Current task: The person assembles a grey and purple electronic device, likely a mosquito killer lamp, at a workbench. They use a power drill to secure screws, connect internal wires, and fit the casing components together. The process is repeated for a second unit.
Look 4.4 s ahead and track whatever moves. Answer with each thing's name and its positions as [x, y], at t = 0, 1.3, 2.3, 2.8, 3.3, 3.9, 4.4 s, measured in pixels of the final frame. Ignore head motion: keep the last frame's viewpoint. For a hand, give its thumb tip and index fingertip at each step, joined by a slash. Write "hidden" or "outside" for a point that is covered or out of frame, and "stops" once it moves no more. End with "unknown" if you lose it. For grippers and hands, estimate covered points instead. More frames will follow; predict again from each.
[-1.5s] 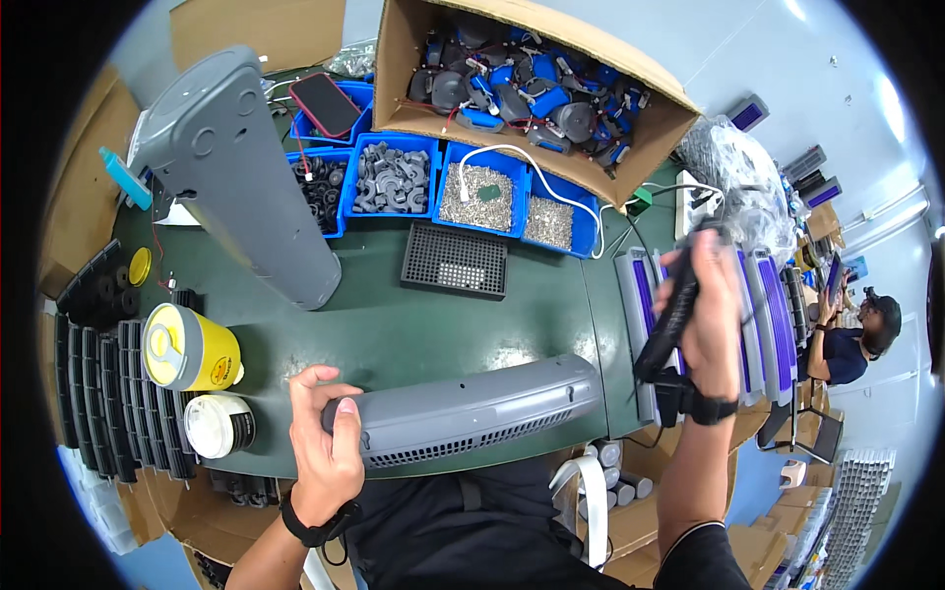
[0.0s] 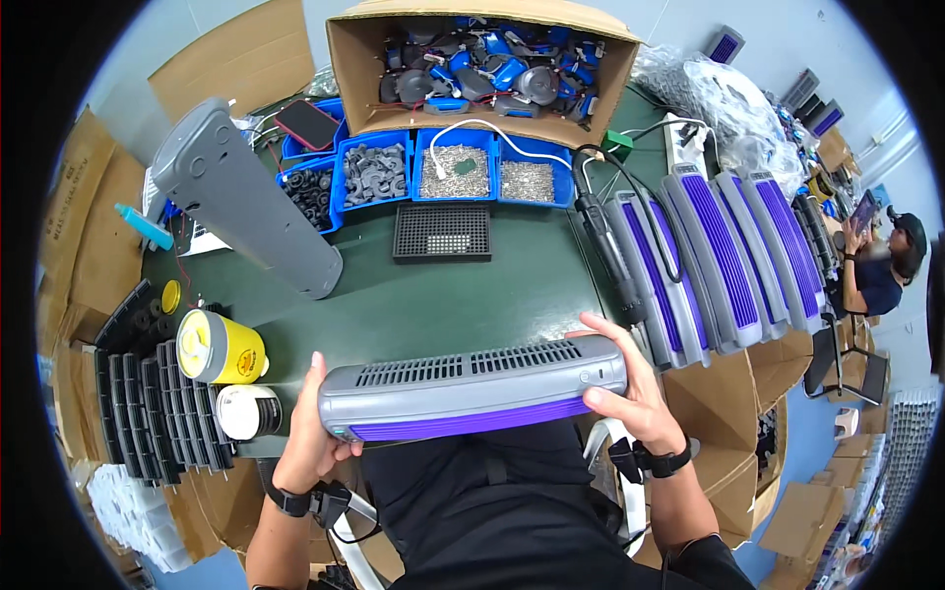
assembled grey and purple device: [472, 389] [784, 478] [688, 433] [676, 433] hidden hidden hidden
grey rear housing with black rotor: [248, 206] [248, 206] [248, 206] [248, 206] [248, 206] [251, 308] [473, 338]
grey front panel with purple grille: [716, 254] [716, 254] [716, 254] [716, 254] [716, 254] [716, 254] [741, 238]
left hand: [314, 356]/[370, 387] [525, 453]/[536, 424] [391, 405]/[384, 390] [404, 408]/[391, 388] [294, 228]/[233, 169] [150, 286]/[108, 249] [378, 354]/[327, 311]
right hand: [587, 396]/[584, 321] [840, 532]/[878, 453] [692, 439]/[704, 426] [678, 437]/[704, 431] [710, 422]/[707, 426] [710, 325]/[746, 284] [739, 332]/[749, 286]

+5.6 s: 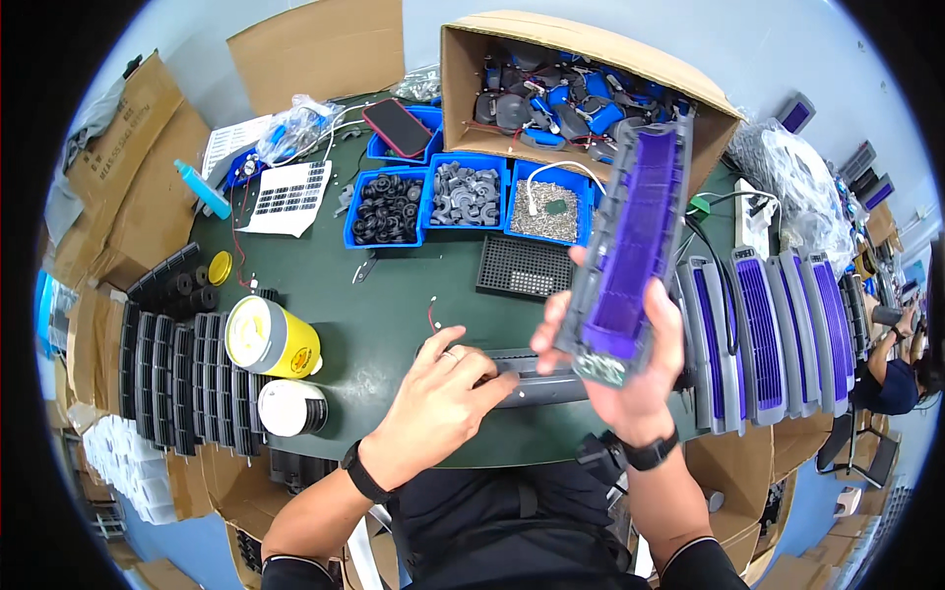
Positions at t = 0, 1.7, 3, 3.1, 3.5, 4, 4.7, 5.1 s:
grey rear housing with black rotor: [524, 378] [482, 370] stops
grey front panel with purple grille: [632, 251] [671, 405] [670, 422] [662, 414] [659, 422] [667, 413] [664, 429] [651, 462]
left hand: [489, 394]/[507, 378] [500, 414]/[501, 415] [509, 404]/[503, 412] [507, 402]/[502, 405] [501, 399]/[485, 381] [461, 398]/[463, 357] [464, 389]/[466, 381] [476, 390]/[479, 384]
right hand: [654, 283]/[579, 254] [529, 465]/[585, 326] [523, 492]/[577, 332] [529, 485]/[584, 326] [521, 484]/[581, 330] [524, 470]/[585, 333] [491, 470]/[558, 340] [471, 466]/[542, 351]

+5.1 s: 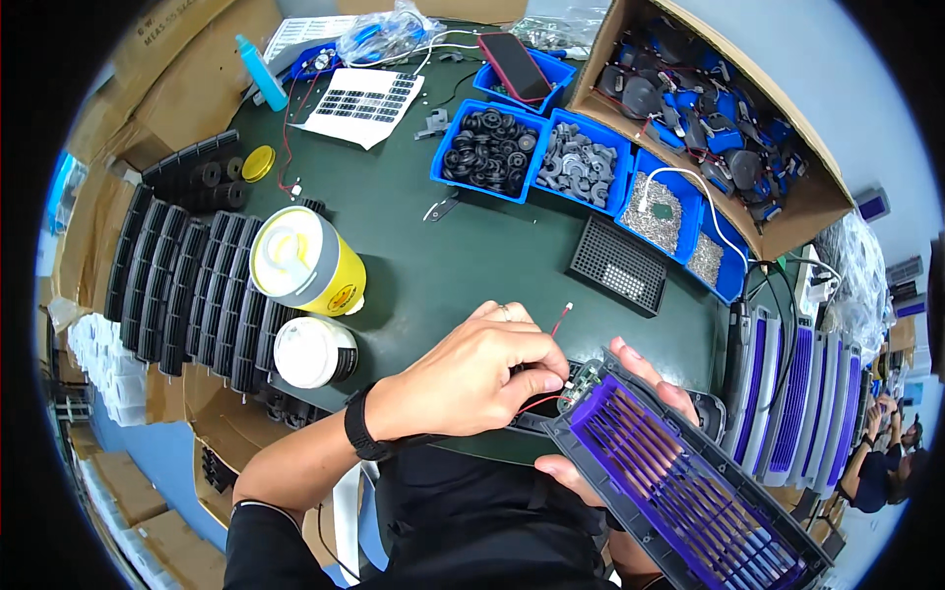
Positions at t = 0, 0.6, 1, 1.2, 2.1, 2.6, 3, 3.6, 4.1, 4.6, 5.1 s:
grey front panel with purple grille: [679, 494] [633, 483] [641, 482] [692, 475] [707, 393] [710, 400] [713, 397] [716, 403] [719, 402] [711, 396] [673, 511]
left hand: [554, 387]/[558, 381] [557, 390]/[548, 389] [561, 388]/[558, 383] [562, 341]/[553, 327] [552, 364]/[559, 348] [536, 381]/[540, 378] [531, 382]/[542, 385] [525, 383]/[550, 394] [529, 388]/[557, 395] [524, 417]/[574, 396] [609, 523]/[660, 496]
right hand: [529, 470]/[662, 376] [515, 466]/[638, 389] [515, 468]/[637, 381] [533, 463]/[655, 361] [585, 474]/[641, 331] [576, 483]/[630, 340] [577, 483]/[627, 338] [574, 490]/[626, 343] [571, 482]/[629, 341] [586, 471]/[627, 332] [626, 425]/[634, 375]

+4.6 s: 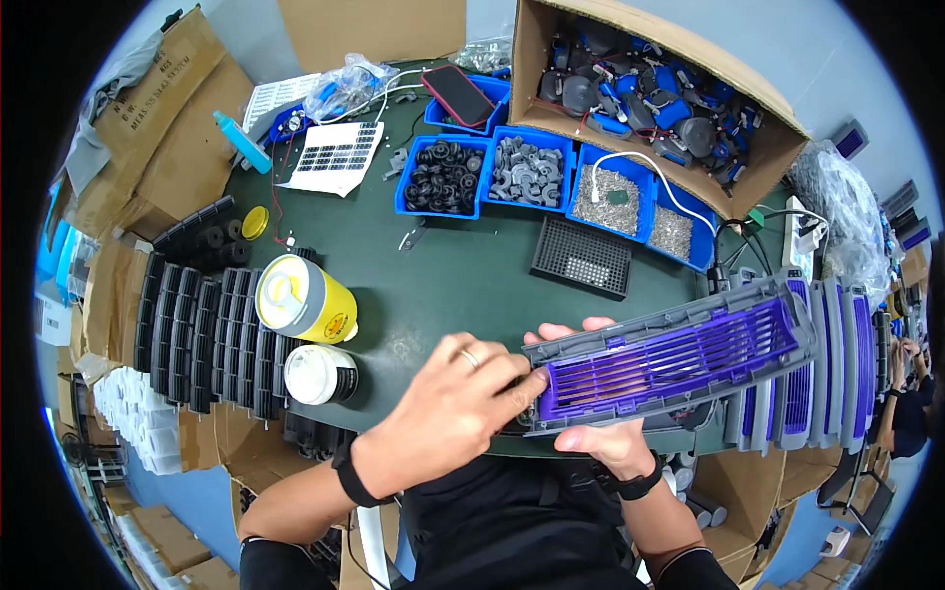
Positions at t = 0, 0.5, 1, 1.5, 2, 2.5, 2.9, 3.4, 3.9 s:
grey front panel with purple grille: [675, 361] [649, 482] [611, 343] [580, 370] [576, 364] stops
white charging cable: [661, 176] [661, 176] [661, 176] [661, 176] [649, 155] [727, 315] [724, 312] [724, 312] [717, 310]
left hand: [498, 407]/[539, 382] [586, 499]/[629, 466] [552, 378]/[584, 319] [593, 398]/[590, 361] [604, 391]/[585, 360] [603, 389]/[588, 350] [610, 385]/[589, 354] stops
right hand: [553, 448]/[584, 315] [614, 408]/[610, 358] [612, 357]/[622, 279] [665, 264]/[632, 228] [633, 200]/[629, 191] [699, 382]/[704, 373] [700, 384]/[696, 380] [697, 388]/[713, 380] [695, 381]/[701, 370]

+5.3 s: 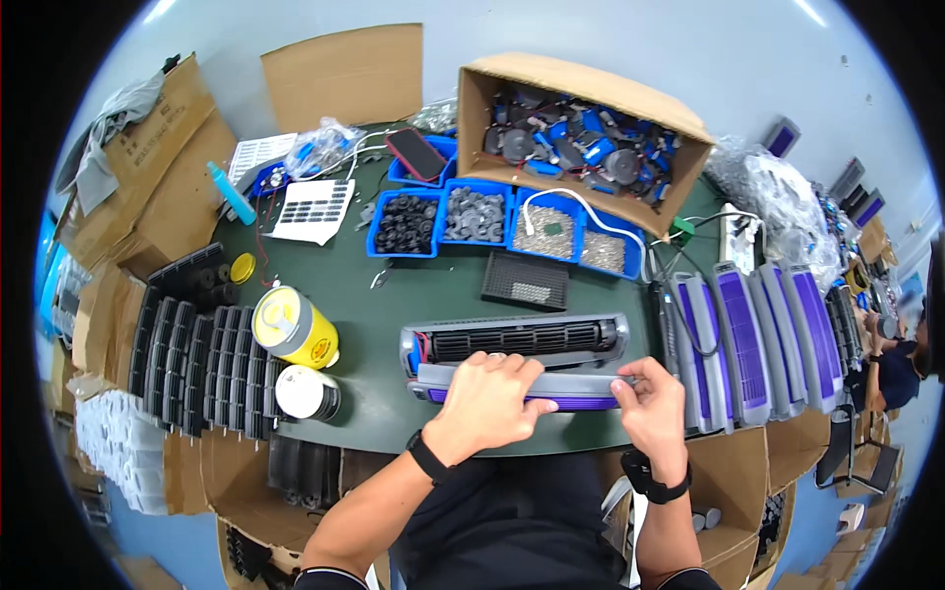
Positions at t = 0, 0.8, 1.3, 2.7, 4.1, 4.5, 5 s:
grey rear housing with black rotor: [514, 339] [514, 339] [514, 339] [514, 339] [576, 301] [618, 357] [543, 375]
grey front panel with purple grille: [524, 388] [526, 398] [529, 398] [535, 391] [790, 189] [808, 207] [637, 152]
left hand: [550, 407]/[533, 375] [554, 413]/[533, 389] [554, 415]/[533, 390] [554, 412]/[533, 388] [497, 285]/[479, 229] [511, 304]/[495, 264] [553, 317]/[474, 149]
right hand: [616, 385]/[621, 375] [616, 392]/[612, 385] [619, 395]/[614, 388] [623, 390]/[618, 381] [814, 191]/[786, 177] [837, 221]/[797, 196] [623, 162]/[586, 155]

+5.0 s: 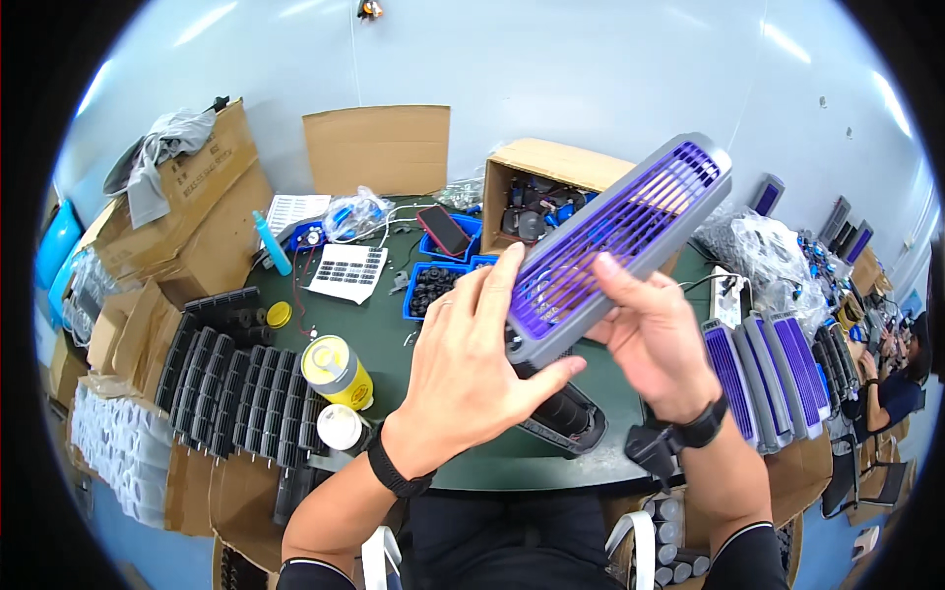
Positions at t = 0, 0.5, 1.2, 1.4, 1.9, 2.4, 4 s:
grey rear housing with black rotor: [554, 410] [539, 437] [478, 413] [470, 411] [451, 382] [463, 375] [491, 395]
grey front panel with purple grille: [617, 248] [598, 323] [562, 368] [556, 379] [517, 379] [518, 380] [537, 392]
left hand: [561, 363]/[511, 247] [507, 408]/[492, 313] [478, 489]/[431, 314] [460, 496]/[414, 301] [505, 480]/[445, 290] [521, 455]/[459, 287] [547, 432]/[530, 343]
right hand: [607, 256]/[584, 251] [557, 399]/[495, 312] [524, 439]/[517, 327] [516, 454]/[506, 332] [498, 466]/[510, 323] [488, 464]/[515, 326] [499, 477]/[540, 338]

